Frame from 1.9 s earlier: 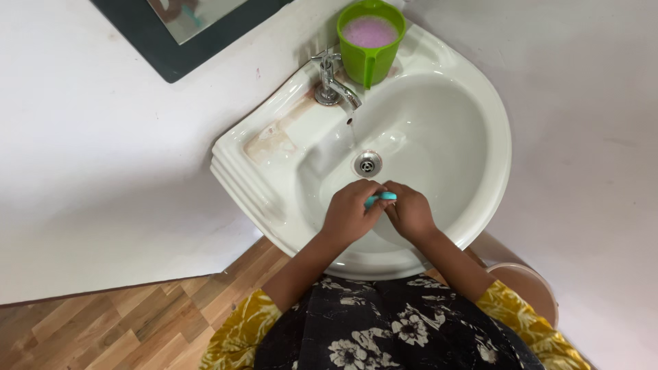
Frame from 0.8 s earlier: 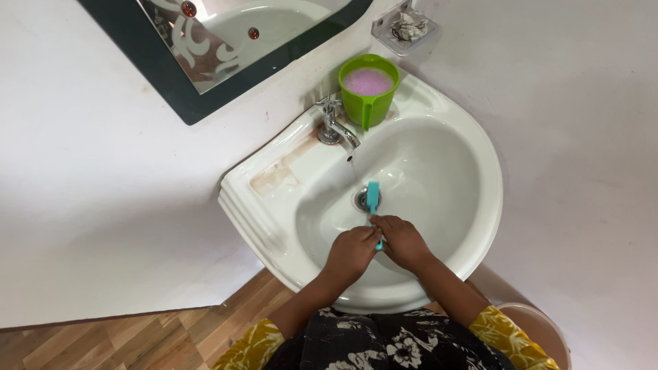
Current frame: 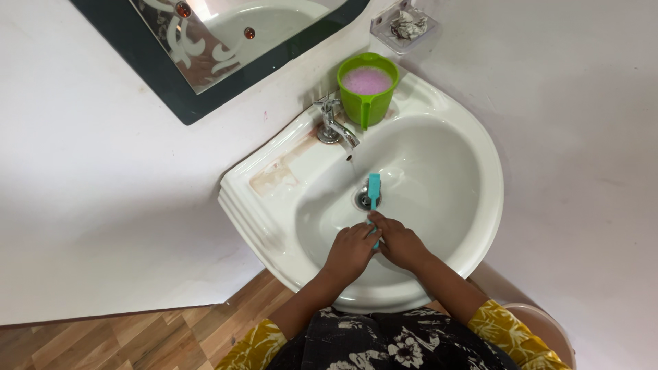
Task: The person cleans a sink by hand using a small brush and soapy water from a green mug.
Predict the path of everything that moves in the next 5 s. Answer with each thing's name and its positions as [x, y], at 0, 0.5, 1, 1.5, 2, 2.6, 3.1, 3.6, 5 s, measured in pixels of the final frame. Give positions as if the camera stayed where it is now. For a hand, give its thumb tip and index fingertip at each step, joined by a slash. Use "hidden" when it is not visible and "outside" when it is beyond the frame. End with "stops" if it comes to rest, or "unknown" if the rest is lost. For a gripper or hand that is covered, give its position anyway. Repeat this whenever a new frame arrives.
teal scrub brush: [374, 211] [363, 216] [372, 222] [384, 218] [391, 216] [404, 220] [415, 219] [414, 216] [385, 210]
left hand: [379, 249]/[378, 230] [380, 248]/[378, 230] [380, 251]/[377, 235] [385, 258]/[379, 235] [386, 260]/[384, 249] [396, 261]/[396, 248] [395, 261]/[396, 253] [398, 260]/[396, 246] [389, 266]/[395, 244]
right hand: [377, 245]/[371, 213] [374, 246]/[368, 218] [375, 246]/[372, 230] [380, 242]/[379, 229] [388, 249]/[388, 231] [397, 243]/[395, 231] [405, 245]/[403, 235] [403, 243]/[403, 230] [389, 236]/[387, 223]

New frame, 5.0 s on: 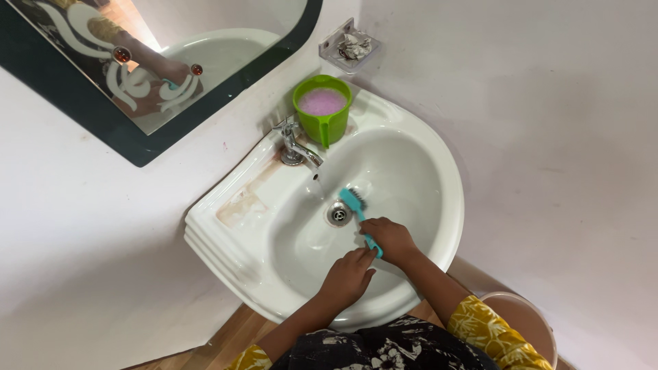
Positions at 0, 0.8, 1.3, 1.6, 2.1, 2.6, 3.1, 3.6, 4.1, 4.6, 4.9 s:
teal scrub brush: [361, 219] [350, 225] [356, 228] [342, 237] [342, 236] [350, 227] [360, 226] [347, 238] [354, 231] [350, 232] [366, 228]
left hand: [372, 274]/[375, 251] [370, 269]/[371, 252] [374, 266]/[373, 257] [380, 268]/[375, 257] [378, 263]/[376, 250] [375, 263]/[371, 252] [377, 268]/[373, 255] [367, 274]/[368, 262] [366, 273]/[366, 262] [367, 276]/[366, 260] [374, 275]/[373, 260]
right hand: [369, 244]/[365, 232] [364, 249]/[355, 232] [368, 253]/[362, 235] [366, 267]/[349, 237] [366, 258]/[351, 237] [367, 255]/[358, 234] [371, 259]/[365, 235] [364, 262]/[357, 245] [370, 259]/[363, 239] [363, 255]/[355, 239] [373, 257]/[370, 238]

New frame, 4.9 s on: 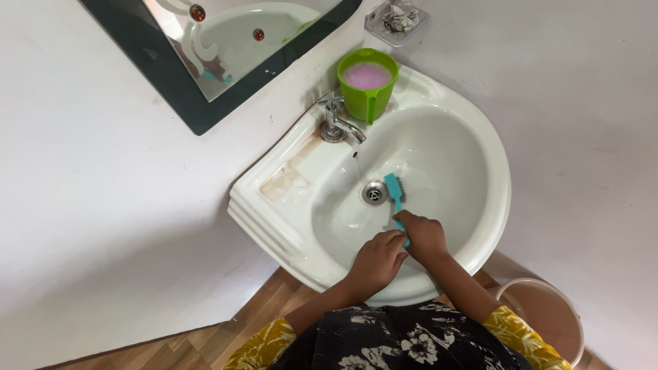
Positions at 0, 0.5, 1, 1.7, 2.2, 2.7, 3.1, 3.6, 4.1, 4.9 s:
teal scrub brush: [398, 208] [381, 216] [397, 210] [382, 215] [388, 212] [367, 225] [378, 222] [367, 226] [386, 214] [407, 226]
left hand: [408, 255]/[407, 240] [406, 257]/[399, 245] [404, 258]/[402, 241] [406, 255]/[411, 232] [406, 258]/[409, 240] [406, 258]/[411, 247] [403, 256]/[412, 244] [401, 261]/[411, 246] [402, 257]/[401, 248] [419, 267]/[417, 253]
right hand: [401, 237]/[398, 219] [390, 242]/[384, 227] [398, 240]/[396, 222] [396, 233]/[388, 220] [398, 236]/[394, 223] [388, 251]/[377, 236] [395, 244]/[386, 230] [386, 247]/[377, 235] [393, 242]/[390, 227] [413, 252]/[410, 236]

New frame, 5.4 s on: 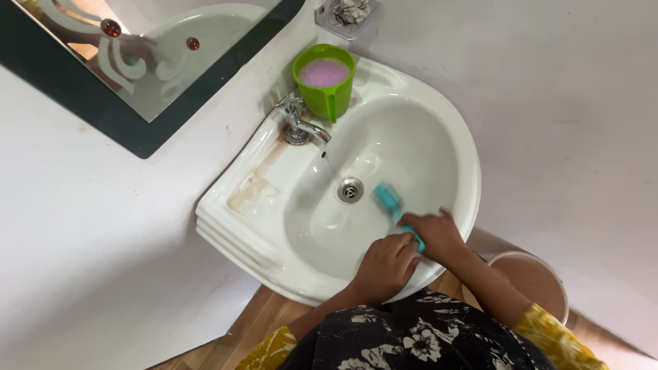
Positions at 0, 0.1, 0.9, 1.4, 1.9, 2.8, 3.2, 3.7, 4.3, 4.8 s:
teal scrub brush: [401, 217] [408, 208] [414, 200] [390, 186] [388, 178] [384, 196] [370, 227] [409, 226] [412, 200] [413, 209]
left hand: [421, 265]/[416, 249] [417, 266]/[413, 250] [418, 256]/[415, 234] [410, 246]/[401, 213] [406, 242]/[400, 212] [401, 237]/[402, 221] [407, 255]/[407, 233] [410, 267]/[411, 250] [408, 264]/[404, 239] [399, 256]/[398, 241]
right hand: [414, 240]/[406, 227] [414, 233]/[406, 220] [421, 228]/[416, 212] [400, 211]/[392, 195] [402, 203]/[392, 188] [395, 220]/[391, 205] [391, 237]/[383, 229] [415, 252]/[409, 231] [411, 226]/[408, 209] [407, 240]/[408, 224]

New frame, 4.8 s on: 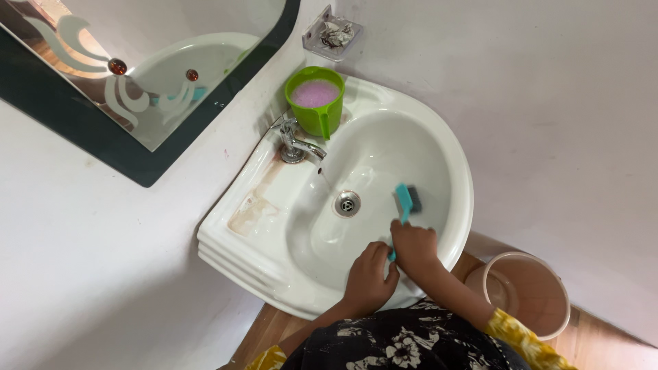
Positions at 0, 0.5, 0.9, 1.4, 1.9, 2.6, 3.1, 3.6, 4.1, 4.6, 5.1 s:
teal scrub brush: [403, 220] [397, 225] [387, 229] [374, 233] [368, 232] [375, 210] [357, 227] [349, 243] [352, 240] [371, 215] [377, 222]
left hand: [393, 267]/[390, 253] [388, 261]/[386, 243] [391, 264]/[391, 247] [401, 265]/[398, 250] [397, 260]/[397, 243] [395, 260]/[394, 237] [391, 258]/[390, 246] [393, 265]/[402, 247] [399, 266]/[406, 245] [391, 255]/[392, 243] [406, 253]/[399, 240]
right hand: [401, 251]/[401, 235] [386, 252]/[397, 237] [395, 256]/[388, 240] [387, 255]/[378, 241] [381, 249]/[372, 235] [388, 235]/[381, 218] [374, 252]/[363, 235] [373, 256]/[362, 245] [374, 246]/[368, 241] [383, 243]/[378, 226] [390, 240]/[380, 226]

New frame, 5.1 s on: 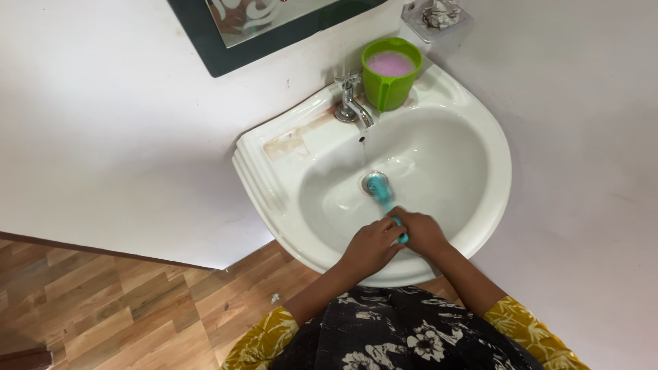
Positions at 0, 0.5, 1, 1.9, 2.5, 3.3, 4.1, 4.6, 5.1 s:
teal scrub brush: [390, 210] [368, 219] [383, 191] [381, 194] [393, 197] [389, 194] [387, 200] [388, 201] [397, 196]
left hand: [403, 247]/[403, 234] [407, 256]/[404, 247] [389, 223]/[394, 213] [395, 250]/[394, 213] [391, 234]/[391, 224] [389, 233]/[391, 222] [394, 233]/[395, 224] stops
right hand: [394, 233]/[390, 216] [388, 250]/[373, 224] [386, 220]/[381, 197] [390, 215]/[382, 195] [393, 231]/[396, 205] [394, 228]/[395, 202] [391, 224]/[392, 206] [396, 228]/[395, 205] [396, 224]/[399, 201]

